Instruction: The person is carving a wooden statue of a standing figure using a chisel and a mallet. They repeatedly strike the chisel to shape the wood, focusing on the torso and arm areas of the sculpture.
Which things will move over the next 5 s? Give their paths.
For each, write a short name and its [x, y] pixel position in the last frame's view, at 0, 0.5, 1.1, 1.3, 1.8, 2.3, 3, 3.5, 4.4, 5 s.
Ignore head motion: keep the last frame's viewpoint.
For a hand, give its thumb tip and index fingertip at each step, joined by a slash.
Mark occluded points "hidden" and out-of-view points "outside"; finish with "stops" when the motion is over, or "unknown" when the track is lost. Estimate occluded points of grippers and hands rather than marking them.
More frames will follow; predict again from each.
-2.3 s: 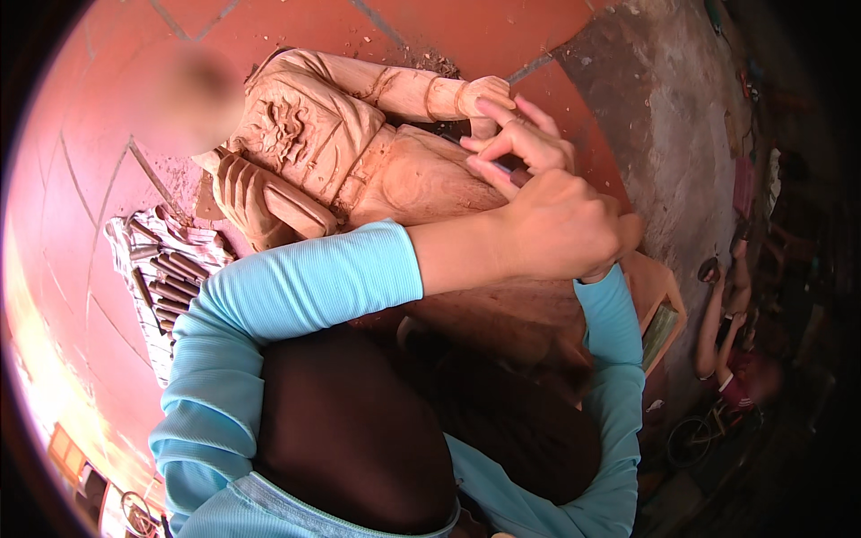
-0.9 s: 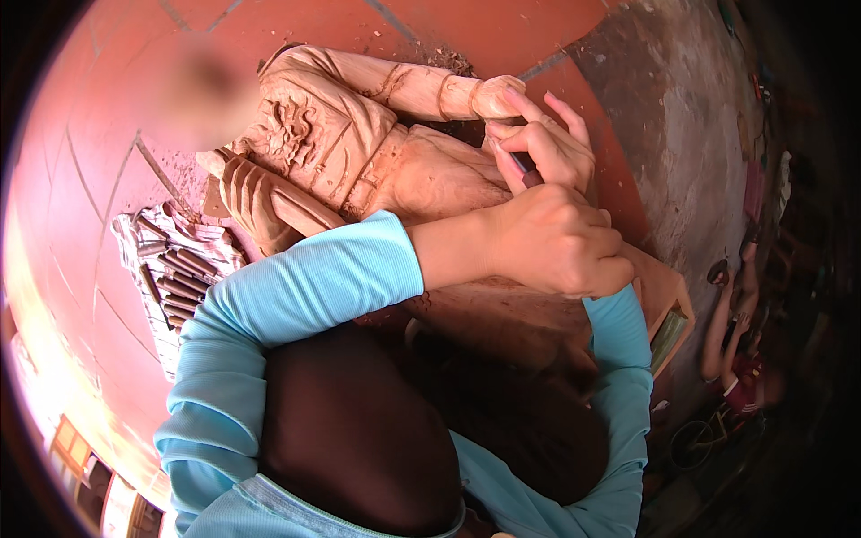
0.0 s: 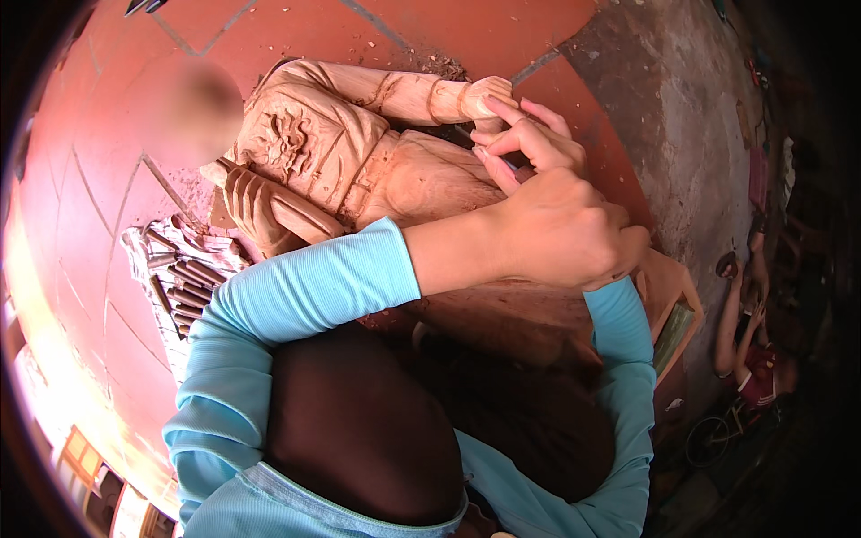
wood-handled carving chisel: [525, 176] [497, 189] [516, 158] [512, 168] [512, 160] [510, 174] [526, 197] [388, 44] [424, 33] [429, 42]
green tapered club mallet: [673, 338] [673, 338] [673, 338] [673, 338] [673, 338] [673, 338] [673, 338] [660, 358] [693, 267] hidden
left hand: [605, 256]/[594, 240] [558, 284]/[538, 280] [618, 228]/[606, 212] [600, 252]/[584, 236] [601, 244]/[591, 230] [590, 259]/[575, 250] [592, 267]/[616, 256] [397, 9]/outside [457, 48]/outside [455, 63]/[436, 12]
right hand: [488, 152]/[499, 151] [479, 150]/[484, 149] [480, 146]/[485, 138] [480, 149]/[491, 144] [481, 144]/[493, 138] [485, 150]/[495, 144] [478, 182]/[495, 169] [682, 318]/[711, 304] [664, 298]/[686, 267] [699, 126]/outside

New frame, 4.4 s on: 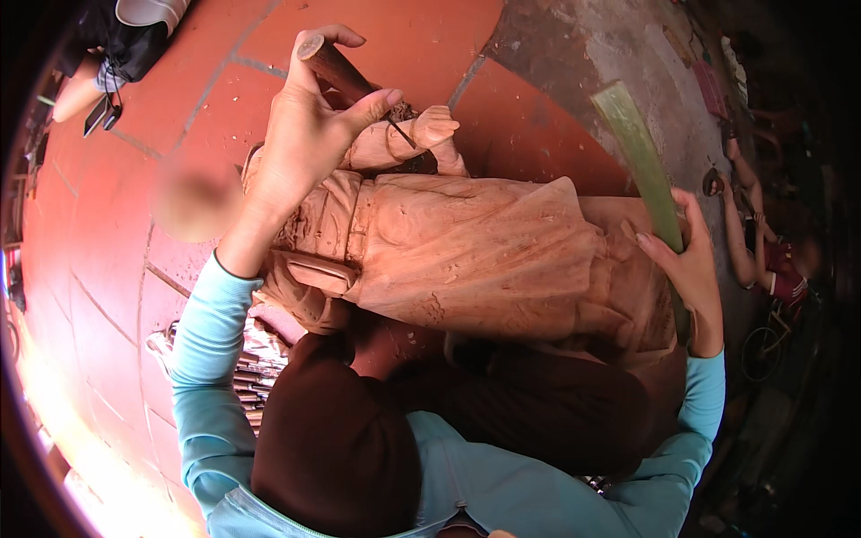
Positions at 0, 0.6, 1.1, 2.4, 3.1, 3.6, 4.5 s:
wood-handled carving chisel: [363, 94] [370, 99] [355, 118] [359, 125] [356, 133] [356, 151] hidden
green tapered club mallet: [655, 195] [494, 19] [486, 46] [485, 36] [516, 52] [523, 83] [525, 118]
left hand: [392, 97]/[354, 44] [395, 110]/[366, 73] [382, 115]/[342, 72] [379, 123]/[348, 86] [388, 127]/[364, 94] [375, 140]/[363, 108] [391, 164]/[380, 134]
right hand: [646, 233]/[655, 198] [594, 79]/outside [579, 79]/outside [553, 95]/outside [547, 44]/outside [536, 64]/[445, 11] [568, 114]/[461, 59]

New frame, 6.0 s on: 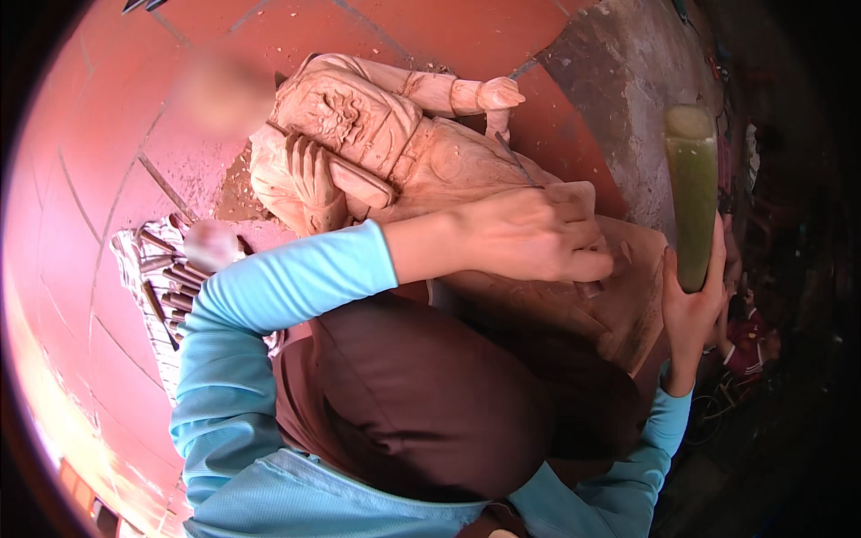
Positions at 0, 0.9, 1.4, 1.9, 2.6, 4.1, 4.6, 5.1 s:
wood-handled carving chisel: [541, 192] [542, 175] [532, 173] [533, 172] [533, 164] [545, 177] stops
green tapered club mallet: [693, 215] [668, 268] [648, 246] [641, 259] [634, 242] [654, 250] [655, 254] [650, 259]
left hand: [577, 258]/[586, 262] [598, 209]/[585, 197] [569, 206]/[579, 194] [571, 202]/[569, 193] [573, 199]/[579, 191] [589, 211]/[592, 205] [585, 221]/[590, 211] [578, 222]/[583, 214]
right hand: [674, 248]/[710, 203] [632, 267]/[673, 249] [629, 233]/[670, 217] [640, 208]/[661, 215] [633, 197]/[636, 208] [620, 205]/[657, 200] [621, 208]/[646, 203] [615, 208]/[644, 204]

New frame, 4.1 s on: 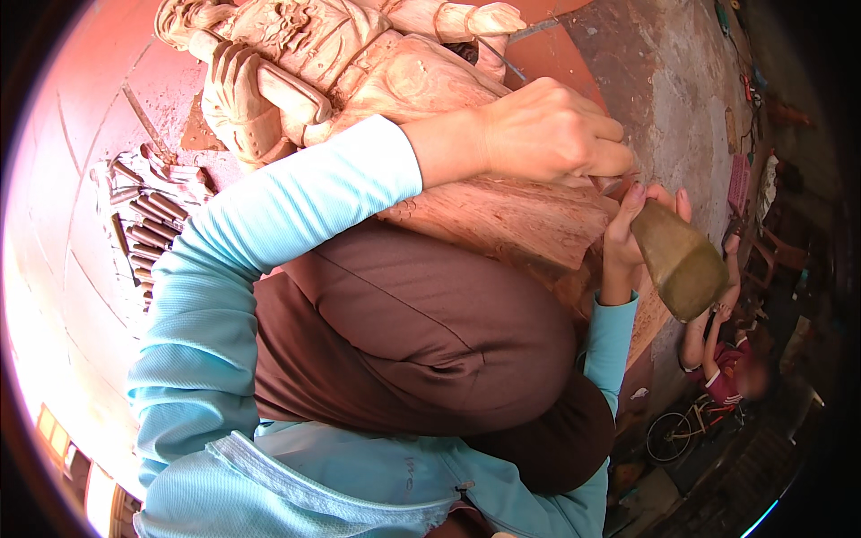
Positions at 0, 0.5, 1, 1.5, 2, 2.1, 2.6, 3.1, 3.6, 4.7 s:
wood-handled carving chisel: [545, 121] [547, 116] [540, 115] [540, 116] [546, 116] [549, 116] [556, 111] [533, 133] [408, 28] [401, 48]
green tapered club mallet: [669, 246] [669, 251] [661, 255] [622, 225] [630, 214] [639, 242] [633, 218] [635, 202] [632, 197] [534, 153]
left hand: [597, 174]/[602, 166] [590, 185]/[599, 173] [581, 184]/[588, 175] [577, 184]/[585, 174] [581, 186]/[581, 167] [586, 184]/[585, 167] [584, 166]/[603, 160] [564, 201]/[589, 190] [420, 25]/outside [424, 54]/[387, 37]
right hand: [636, 183]/[681, 185] [636, 186]/[667, 186] [629, 185]/[665, 187] [623, 174]/[651, 181] [640, 163]/[665, 177] [640, 162]/[667, 182] [636, 158]/[662, 165] [630, 157]/[661, 165] [626, 159]/[663, 166] [607, 150]/[557, 101]

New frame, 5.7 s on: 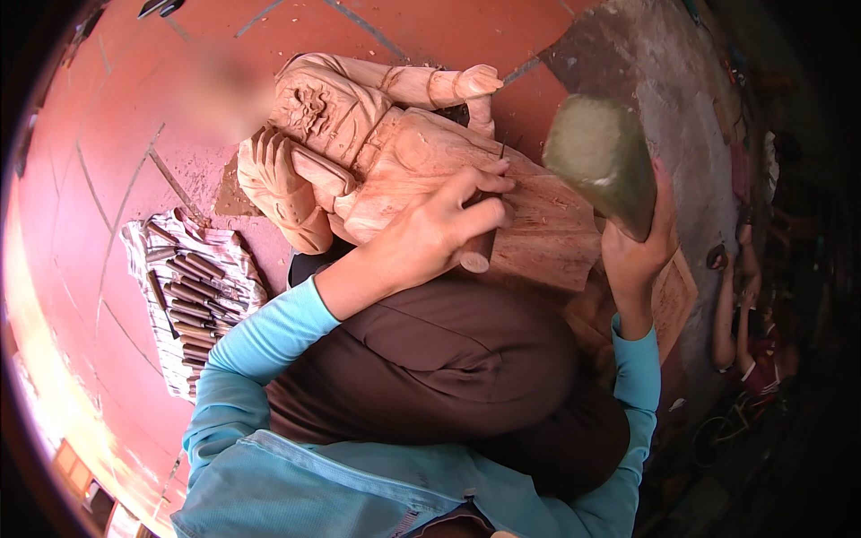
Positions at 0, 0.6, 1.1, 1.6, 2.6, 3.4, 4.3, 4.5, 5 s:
wood-handled carving chisel: [487, 204] [508, 168] [504, 166] [494, 166] [492, 180] [480, 168] [503, 168] [502, 166] [497, 173]
green tapered club mallet: [612, 172] [601, 177] [595, 262] [590, 234] [586, 264] [592, 281] [575, 250] [576, 254] [576, 258]
left hand: [476, 223]/[498, 208] [537, 224]/[553, 208] [518, 219]/[538, 208] [507, 216]/[525, 204] [501, 231]/[524, 219] [495, 219]/[490, 208] [540, 197]/[519, 196] [537, 205]/[521, 202] [515, 217]/[522, 211]
right hand: [614, 192]/[649, 154] [597, 179]/[633, 158] [605, 189]/[627, 198] [620, 182]/[626, 199] [609, 195]/[629, 190] [607, 205]/[615, 232] [606, 191]/[616, 191] [603, 195]/[623, 190] [602, 200]/[624, 191]

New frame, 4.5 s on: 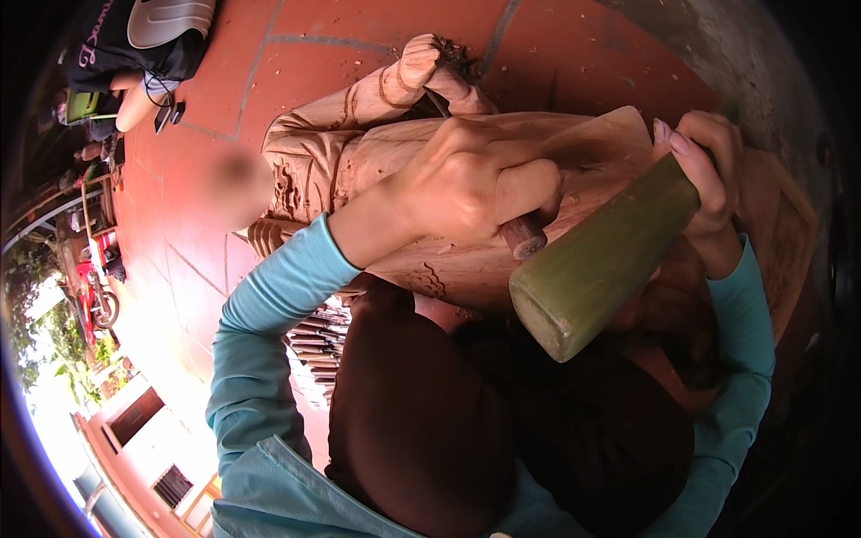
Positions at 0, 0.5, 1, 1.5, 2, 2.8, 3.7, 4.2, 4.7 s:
wood-handled carving chisel: [475, 161] [481, 167] [514, 111] [484, 168] [496, 143] [473, 169] [494, 179] [544, 51] [540, 32]
green tapered club mallet: [626, 239] [631, 242] [634, 239] [639, 246] [621, 224] [626, 241] [657, 248] [757, 95] [758, 69]
left hand: [549, 189]/[515, 199] [528, 213]/[530, 205] [588, 137]/[579, 130] [535, 218]/[525, 204] [538, 197]/[547, 182] [520, 223]/[515, 213] [551, 232]/[556, 212] [674, 76]/[635, 35] [650, 7]/outside
right hand: [651, 132]/[664, 125] [654, 138]/[668, 126] [655, 138]/[667, 131] [652, 141]/[664, 134] [654, 128]/[657, 136] [650, 134]/[655, 143] [664, 126]/[677, 129] [688, 80]/[696, 75] [702, 63]/[709, 68]

